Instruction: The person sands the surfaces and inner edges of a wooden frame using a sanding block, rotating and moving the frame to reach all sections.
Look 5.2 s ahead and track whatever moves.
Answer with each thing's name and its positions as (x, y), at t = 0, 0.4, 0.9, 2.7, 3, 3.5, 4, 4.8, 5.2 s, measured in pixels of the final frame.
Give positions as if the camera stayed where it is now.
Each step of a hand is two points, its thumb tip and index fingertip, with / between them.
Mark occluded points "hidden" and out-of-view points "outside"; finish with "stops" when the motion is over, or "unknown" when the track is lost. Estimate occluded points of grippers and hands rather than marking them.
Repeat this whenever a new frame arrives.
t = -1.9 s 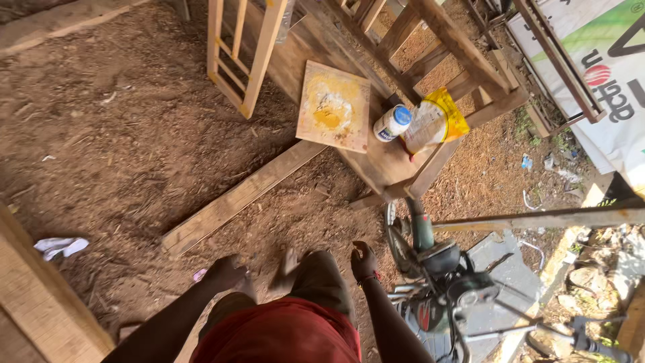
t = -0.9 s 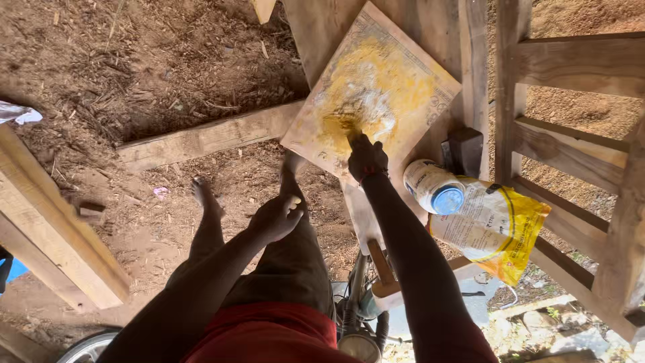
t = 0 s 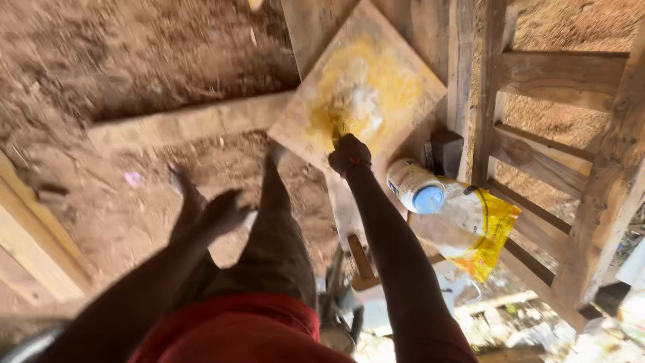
putty scraper with yellow-coated tip: (337, 136) (321, 161) (304, 178) outside outside outside outside outside outside
left hand: (254, 208)/(247, 193) (229, 223)/(224, 206) (235, 214)/(229, 195) outside outside outside outside outside outside
right hand: (337, 155)/(342, 149) (316, 162)/(315, 161) (312, 176)/(296, 171) outside outside outside outside outside outside

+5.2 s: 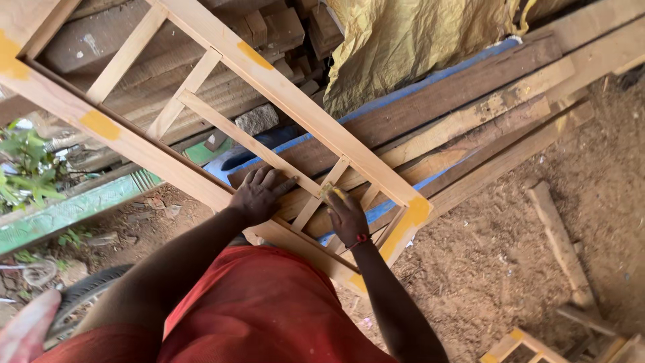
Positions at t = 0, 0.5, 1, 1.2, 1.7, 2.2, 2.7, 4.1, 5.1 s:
putty scraper with yellow-coated tip: (334, 195) (327, 201) (340, 187) (336, 193) (326, 204) (319, 224) (327, 204) (324, 207) (330, 195)
left hand: (279, 203)/(297, 177) (279, 199)/(299, 176) (279, 199)/(299, 178) (279, 200)/(299, 181) (279, 202)/(299, 183) (280, 200)/(300, 182) (279, 201)/(300, 183) (302, 217)/(310, 202) (302, 218)/(309, 205)
right hand: (329, 209)/(329, 191) (323, 223)/(324, 204) (334, 191)/(344, 178) (331, 198)/(336, 187) (320, 210)/(325, 198) (316, 233)/(317, 227) (332, 218)/(320, 201) (322, 216)/(323, 200) (336, 210)/(329, 191)

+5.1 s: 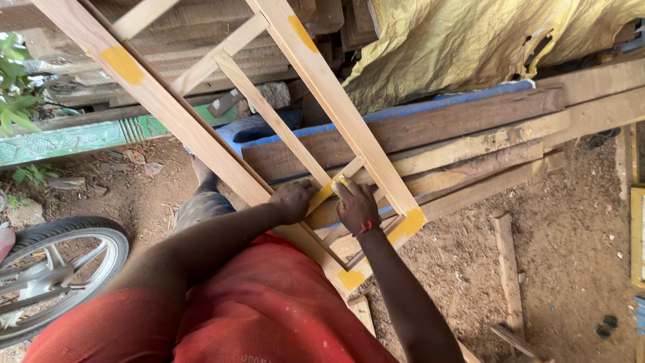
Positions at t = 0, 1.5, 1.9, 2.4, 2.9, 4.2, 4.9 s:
putty scraper with yellow-coated tip: (340, 186) (351, 192) (354, 206) (344, 197) (335, 213) (328, 216) (323, 227)
right hand: (343, 202)/(339, 182) (341, 208)/(352, 198) (351, 202)/(352, 190) (336, 212)/(341, 193) (326, 230)/(334, 215) (319, 223)/(324, 217) (325, 228)/(323, 225)

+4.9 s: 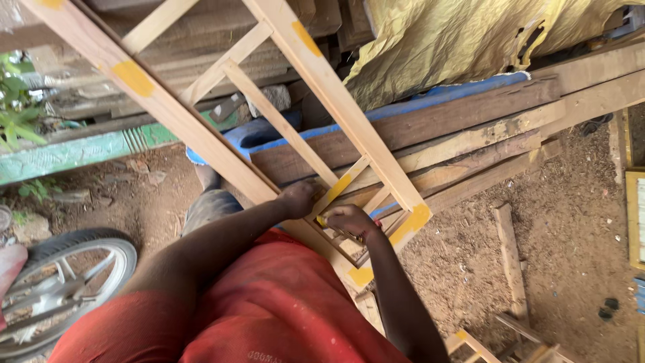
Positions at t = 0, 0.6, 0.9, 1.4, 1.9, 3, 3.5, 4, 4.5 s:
putty scraper with yellow-coated tip: (326, 220) (351, 231) (352, 203) (280, 138) (234, 71) (240, 53) (231, 68) (229, 85) (274, 111)
left hand: (315, 200)/(321, 192) (308, 203)/(310, 200) (296, 195)/(298, 192) (194, 88)/(201, 69) (205, 90)/(211, 88) (205, 84)/(211, 81) (208, 87)/(214, 85) (231, 98)/(235, 97) (237, 57)/(254, 47)
right hand: (328, 220)/(325, 218) (362, 218)/(349, 214) (365, 193)/(348, 191) (278, 128)/(278, 116) (234, 89)/(229, 67) (232, 60)/(242, 45) (220, 73)/(232, 63) (218, 92)/(226, 88) (268, 105)/(270, 106)

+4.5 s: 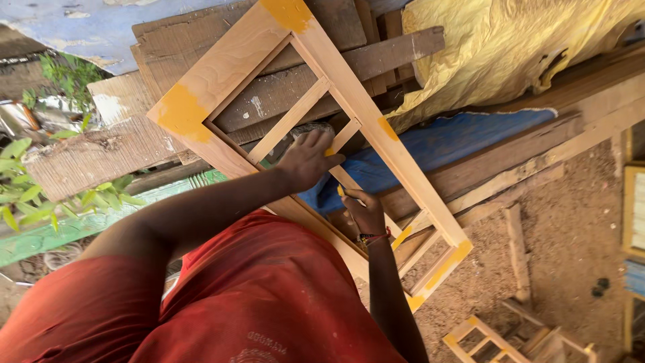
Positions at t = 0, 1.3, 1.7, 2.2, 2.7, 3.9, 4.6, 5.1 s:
putty scraper with yellow-coated tip: (348, 202) (362, 224) (334, 218) (279, 198) (209, 151) (188, 143) (189, 152) (192, 161)
left hand: (327, 168)/(343, 157) (330, 198)/(333, 192) (255, 165)/(258, 162) (220, 200)/(219, 198) (165, 175)/(160, 173) stops
right hand: (344, 198)/(342, 193) (367, 210)/(360, 203) (340, 206)/(328, 195) (279, 183)/(267, 176) (220, 160)/(202, 148) (199, 150)/(193, 147) (192, 167)/(183, 148) (194, 171)/(186, 155)

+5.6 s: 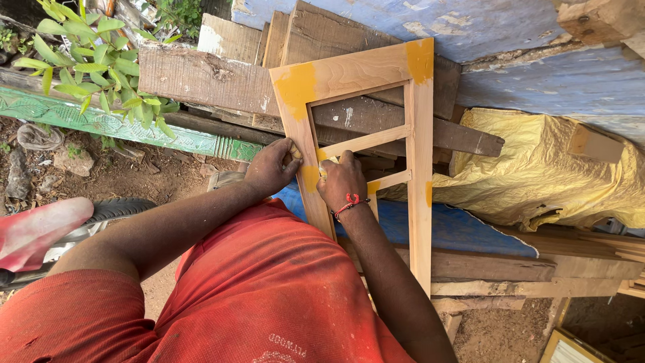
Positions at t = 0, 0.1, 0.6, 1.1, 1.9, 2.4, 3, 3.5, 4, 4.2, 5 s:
putty scraper with yellow-coated tip: (326, 168) (329, 170) (327, 154) (333, 175) (350, 205) (360, 203) (361, 203) (365, 205) (365, 202) (354, 214) (375, 218)
left hand: (299, 162)/(293, 157) (300, 163)/(293, 155) (302, 163)/(293, 155) (305, 164)/(297, 156) (319, 141)/(325, 139) (334, 126)/(335, 113) (323, 141)/(329, 135) (326, 184)/(351, 181) (320, 159)/(344, 149) (330, 168)/(343, 155) (318, 172)/(350, 165)
right hand: (323, 182)/(323, 166) (324, 187)/(325, 169) (322, 163)/(326, 147) (328, 190)/(329, 174) (344, 209)/(349, 194) (353, 207)/(359, 192) (354, 207)/(365, 194) (357, 209)/(369, 195) (360, 208)/(363, 193) (365, 205)/(358, 188) (389, 213)/(371, 197)

